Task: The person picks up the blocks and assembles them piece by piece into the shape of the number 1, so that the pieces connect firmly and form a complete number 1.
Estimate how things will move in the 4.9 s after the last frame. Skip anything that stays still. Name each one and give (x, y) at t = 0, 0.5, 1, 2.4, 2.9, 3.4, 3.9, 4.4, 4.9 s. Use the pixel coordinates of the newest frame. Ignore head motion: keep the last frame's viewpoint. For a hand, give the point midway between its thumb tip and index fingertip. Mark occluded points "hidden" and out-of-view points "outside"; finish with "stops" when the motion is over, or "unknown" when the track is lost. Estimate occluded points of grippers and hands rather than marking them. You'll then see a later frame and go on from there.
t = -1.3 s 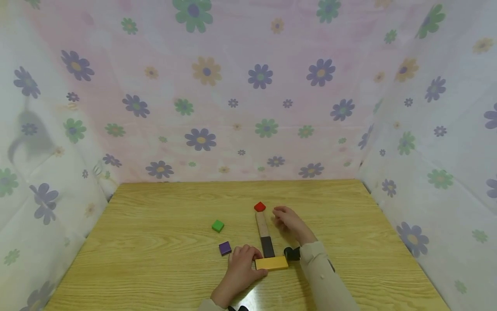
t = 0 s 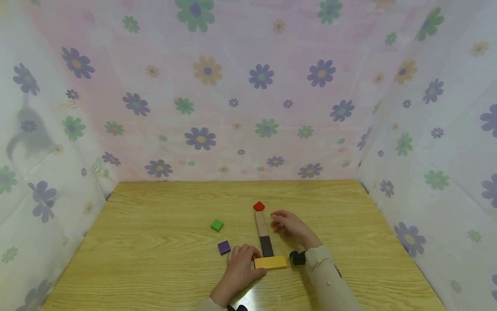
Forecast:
left hand: (268, 266) (269, 266) (269, 266) (269, 266) (269, 266) (269, 266) (263, 253) (240, 245) (221, 243)
right hand: (278, 216) (278, 218) (277, 220) (266, 203) stops

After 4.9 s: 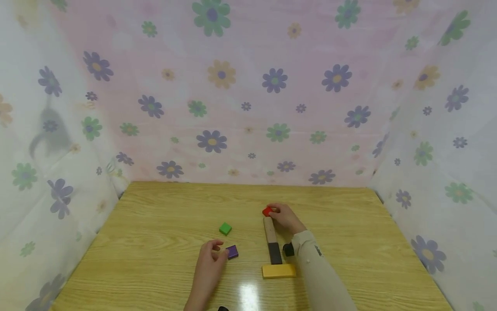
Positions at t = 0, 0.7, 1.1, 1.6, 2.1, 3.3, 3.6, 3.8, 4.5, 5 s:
purple square block: (232, 251) (232, 251) (234, 251) (242, 242) (246, 235) (251, 220) (254, 218) (255, 217) (259, 214) (259, 214)
left hand: (229, 247) (228, 249) (235, 251) (244, 244) (249, 237) (254, 223) (257, 220) (258, 219) (262, 217) (263, 217)

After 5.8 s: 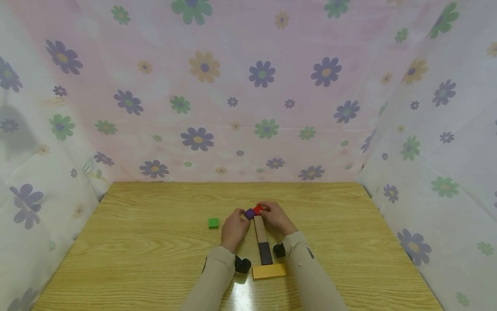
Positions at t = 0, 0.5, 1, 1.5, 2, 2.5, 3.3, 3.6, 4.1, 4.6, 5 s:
green square block: (214, 223) (214, 223) (214, 223) (214, 223) (214, 223) (214, 223) (216, 224) (217, 224) (220, 225) (225, 225) (231, 227)
left hand: (251, 217) (249, 218) (248, 224) (234, 235) (215, 234) (214, 225) (217, 223) (218, 224) (220, 226) (227, 227) (232, 230)

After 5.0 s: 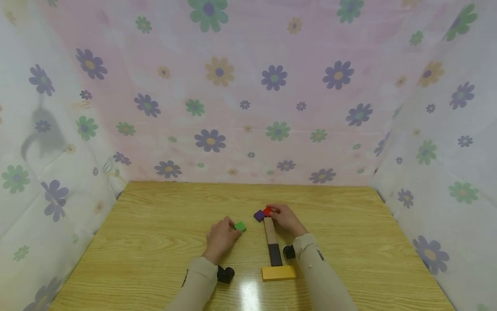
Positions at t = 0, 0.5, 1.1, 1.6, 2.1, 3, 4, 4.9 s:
green square block: (241, 227) (243, 227) (249, 226) (252, 224) (255, 223) stops
left hand: (242, 230) (246, 231) (251, 230) (255, 229) (257, 228) stops

